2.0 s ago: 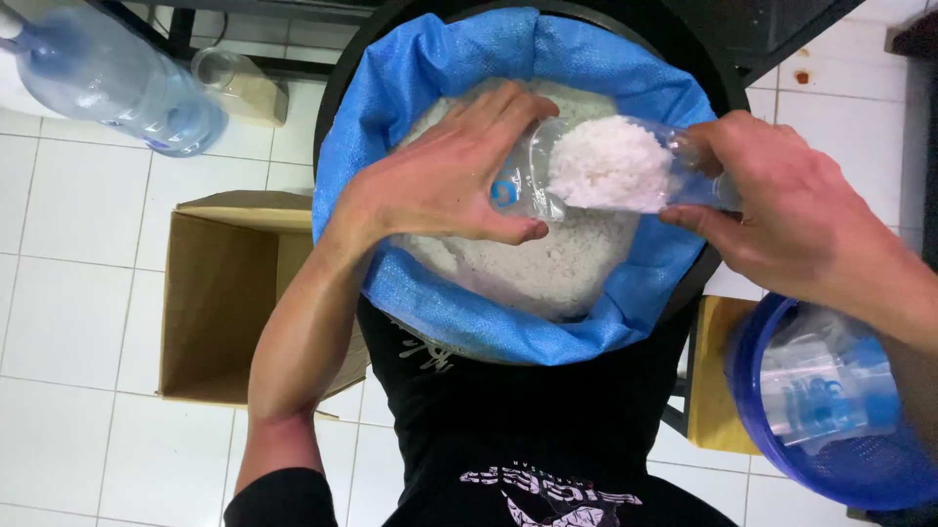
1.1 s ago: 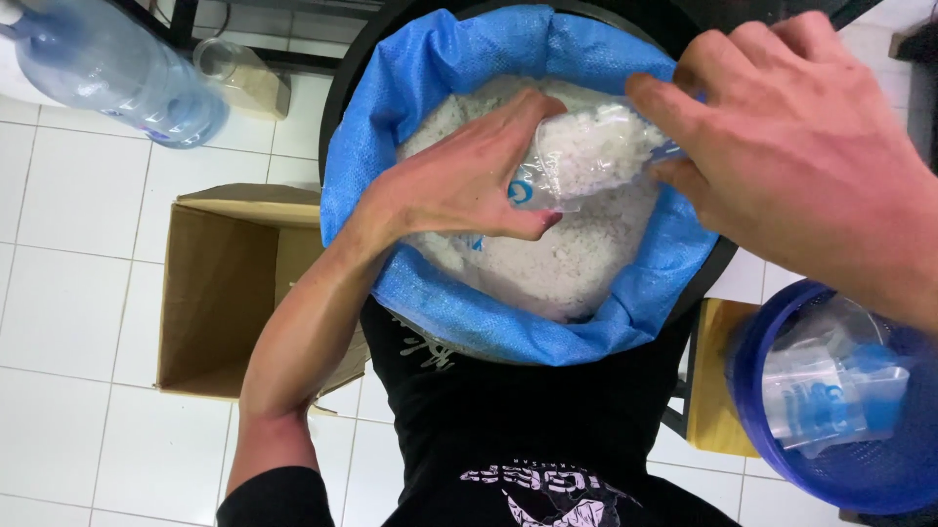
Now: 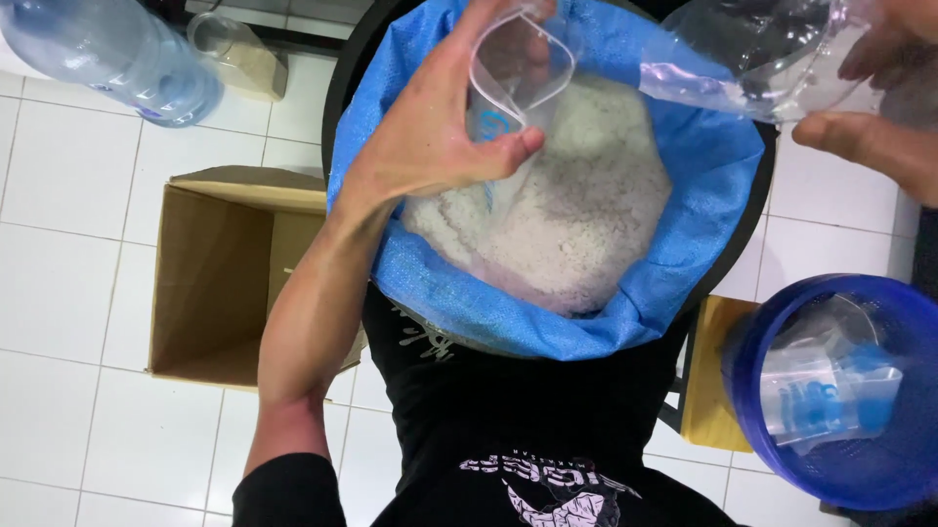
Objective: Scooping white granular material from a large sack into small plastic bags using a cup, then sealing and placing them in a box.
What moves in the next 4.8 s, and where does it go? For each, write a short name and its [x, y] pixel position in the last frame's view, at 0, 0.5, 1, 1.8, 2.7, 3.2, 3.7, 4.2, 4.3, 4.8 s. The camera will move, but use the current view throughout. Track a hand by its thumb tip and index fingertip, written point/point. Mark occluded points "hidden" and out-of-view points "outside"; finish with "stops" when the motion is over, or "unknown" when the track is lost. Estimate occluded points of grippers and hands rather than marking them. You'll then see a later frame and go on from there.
clear plastic bottle scoop: [762, 59] [573, 168] [546, 209] [717, 169] [735, 85] [744, 85] [728, 126] [705, 120] [707, 118] [724, 111]
small clear zip bag with blue print: [513, 102] [501, 96] [481, 86] [576, 125] [584, 131] [593, 132] [612, 155] [607, 156] stops
left hand: [546, 132]/[552, 14] [521, 137]/[532, 3] [509, 105]/[504, 14] [583, 176]/[609, 52] [597, 178]/[613, 59] [615, 176]/[618, 71] [625, 195]/[640, 89] [619, 193]/[631, 79] [612, 190]/[628, 79] [613, 186]/[630, 78]
right hand: [794, 132]/[845, 72] [600, 157]/[599, 155] [560, 229]/[550, 204] [742, 217]/[745, 139] [768, 135]/[780, 49] [774, 135]/[783, 40] [770, 169]/[787, 86] [750, 163]/[751, 62] [752, 161]/[760, 65] [775, 144]/[776, 44]

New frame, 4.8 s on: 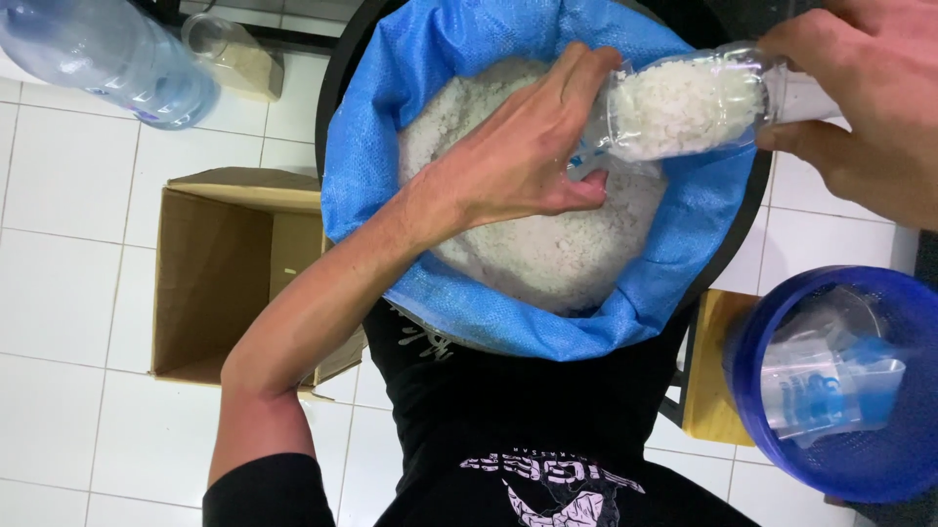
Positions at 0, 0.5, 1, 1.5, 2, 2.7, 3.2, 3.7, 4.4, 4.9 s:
clear plastic bottle scoop: [718, 100] [704, 82] [717, 68] [739, 108] [568, 171] [606, 203] [749, 161] [731, 105] [704, 96] [699, 89]
small clear zip bag with blue print: [595, 143] [594, 142] [600, 134] [457, 112] [486, 113] [506, 130] [564, 144] [577, 149] [590, 158] [592, 155]
left hand: [606, 179]/[620, 68] [607, 171]/[612, 29] [599, 174]/[609, 12] [454, 146]/outside [488, 161]/outside [542, 177]/[496, 34] [575, 199]/[560, 66] [587, 201]/[584, 77] [622, 200]/[588, 52] [615, 181]/[588, 66]
right hand: [770, 132]/[769, 30] [767, 97]/[752, 14] [787, 89]/[776, 18] [785, 149]/[781, 53] [598, 191]/[584, 182] [639, 224]/[614, 181] [782, 207]/[765, 126] [764, 155]/[775, 61] [745, 133]/[755, 51] [756, 118]/[749, 18]

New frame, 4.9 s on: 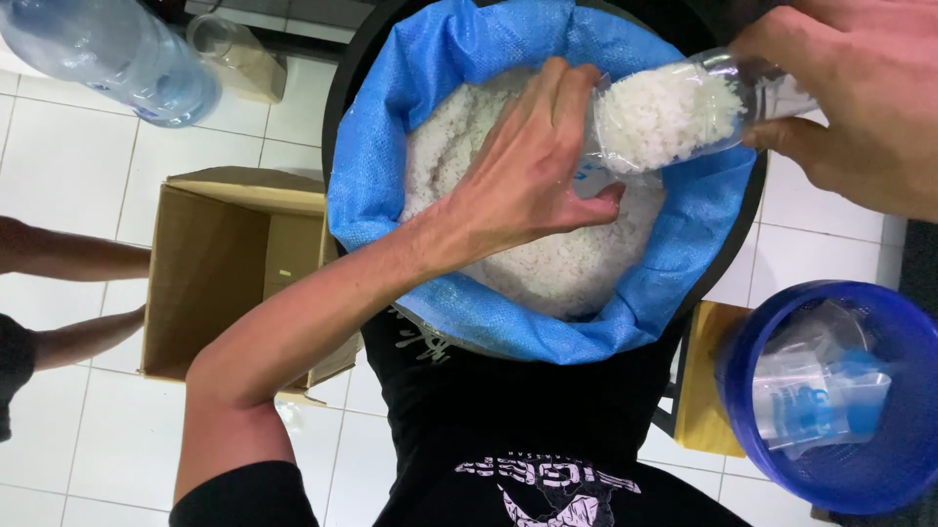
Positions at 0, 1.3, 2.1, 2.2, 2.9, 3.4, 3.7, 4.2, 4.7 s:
clear plastic bottle scoop: [701, 105] [685, 84] [704, 131] [665, 158] [622, 182] [600, 188] [584, 181] [602, 154] [582, 192]
small clear zip bag with blue print: [598, 164] [608, 148] [508, 153] [501, 155] [502, 160] [497, 168] [514, 170] [502, 208] [485, 186]
left hand: [619, 190]/[597, 79] [649, 167]/[593, 20] [546, 157]/[556, 89] [543, 156]/[550, 76] [556, 113]/[493, 118] [564, 109]/[500, 82] [598, 119]/[528, 95] [522, 172]/[527, 141] [482, 99]/[483, 59]
right hand: [754, 134]/[749, 41] [777, 60]/outside [738, 178]/[744, 82] [693, 204]/[720, 132] [654, 219]/[670, 170] [631, 218]/[640, 161] [616, 215]/[629, 166] [616, 196]/[648, 141] [597, 231]/[614, 177]

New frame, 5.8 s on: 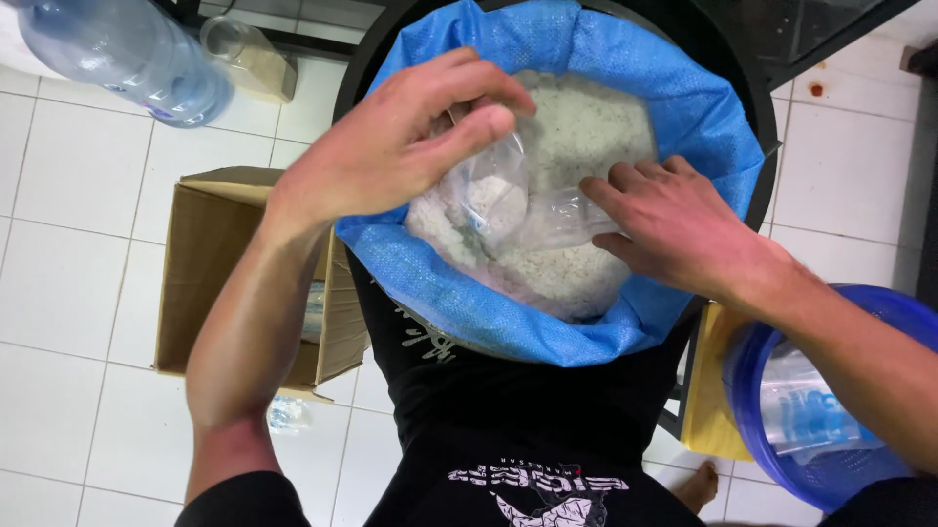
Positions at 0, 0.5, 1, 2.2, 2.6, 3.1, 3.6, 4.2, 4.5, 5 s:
clear plastic bottle scoop: [575, 217] [577, 214] [555, 149] [764, 161] [764, 164] [744, 166] [716, 153] [698, 131] [785, 89] [599, 182]
small clear zip bag with blue print: [488, 183] [500, 178] [475, 183] [586, 161] [612, 167] [616, 176] [615, 176] [606, 168] [526, 163] [498, 171]
left hand: [513, 117]/[532, 119] [535, 238]/[524, 111] [508, 246]/[488, 118] [617, 232]/[593, 111] [640, 242]/[621, 123] [636, 235]/[622, 141] [635, 230]/[622, 134] [629, 229]/[617, 117] [547, 213]/[544, 102] [519, 227]/[503, 118]
right hand: [599, 243]/[584, 186] [604, 246]/[594, 187] [604, 152]/[589, 144] [768, 221]/[801, 156] [779, 225]/[805, 142] [782, 223]/[786, 119] [770, 185]/[772, 81] [779, 154]/[766, 67] [821, 131]/[839, 39] [657, 184]/[650, 186]

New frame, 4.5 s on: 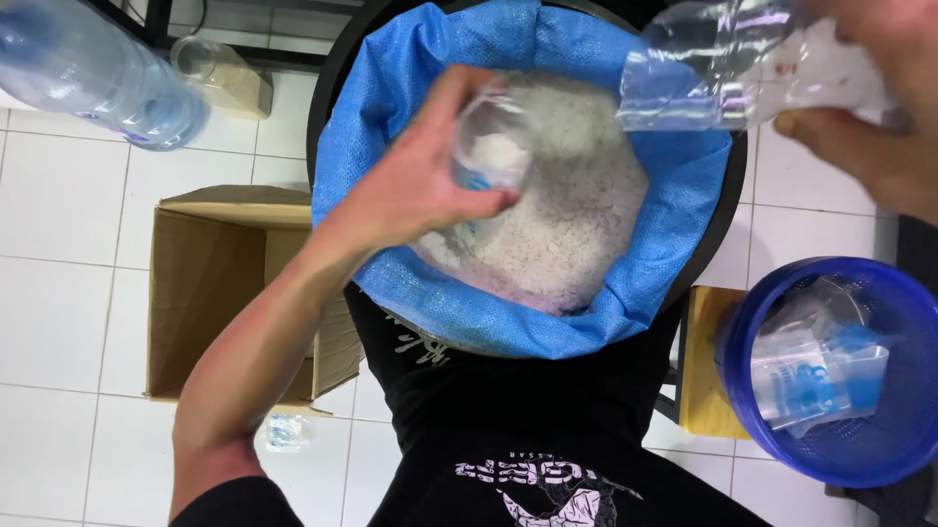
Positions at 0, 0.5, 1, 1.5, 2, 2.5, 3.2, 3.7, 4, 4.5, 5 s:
clear plastic bottle scoop: [740, 66] [572, 171] [562, 164] [650, 115] [712, 114] [702, 119] [705, 74] [587, 159] [548, 143] [575, 122] [735, 98]
small clear zip bag with blue print: [492, 154] [465, 164] [484, 172] [520, 162] [563, 150] [589, 148] [554, 144] [453, 172] [452, 169] [468, 164] [558, 147]
left hand: [516, 202]/[506, 93] [491, 218]/[467, 111] [501, 220]/[480, 119] [540, 216]/[512, 101] [579, 206]/[569, 97] [595, 200]/[599, 101] [564, 210]/[553, 84] [471, 223]/[446, 106] [473, 221]/[446, 106] [493, 219]/[468, 98] [573, 204]/[561, 90]
right hand: [778, 105]/[786, 13] [628, 169]/[622, 171] [571, 197]/[587, 163] [665, 178]/[678, 133] [740, 171]/[753, 81] [748, 153]/[747, 51] [757, 128]/[775, 70] [640, 169]/[639, 145] [577, 160]/[581, 140] [592, 176]/[607, 143] [748, 164]/[782, 64]

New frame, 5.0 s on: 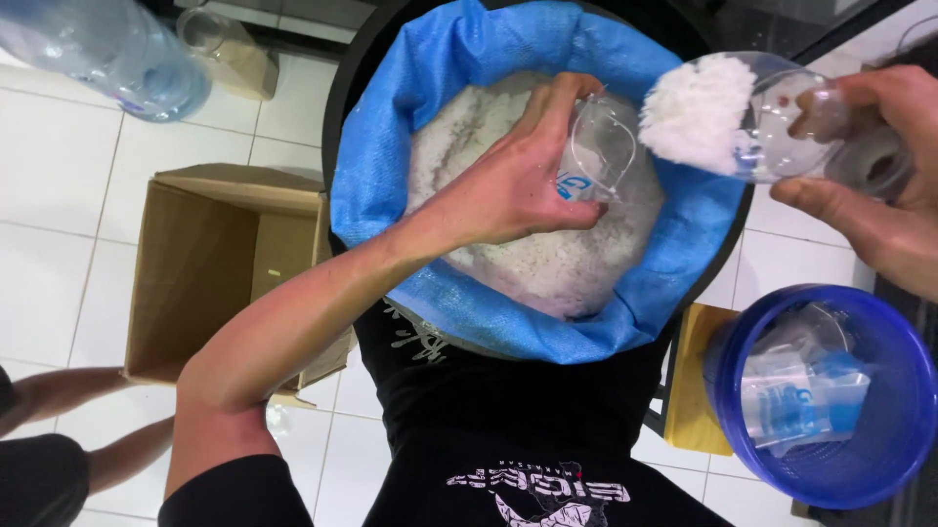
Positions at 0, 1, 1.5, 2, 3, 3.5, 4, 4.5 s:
clear plastic bottle scoop: [769, 122] [694, 119] [764, 75] [638, 148] [634, 139] [740, 130] [737, 121] [735, 113]
small clear zip bag with blue print: [594, 154] [614, 158] [573, 150] [523, 168] [525, 165] [591, 159] [599, 166] [566, 165]
left hand: [603, 212]/[602, 98] [615, 211]/[619, 107] [569, 215]/[566, 96] [532, 222]/[525, 117] [554, 229]/[525, 103] [604, 213]/[598, 104] [612, 213]/[611, 110] [585, 223]/[567, 105]
right hand: [776, 187]/[818, 93] [772, 137]/[760, 66] [817, 115]/[871, 9] [677, 165]/[697, 144] [650, 196]/[668, 164] [771, 189]/[805, 103] unknown

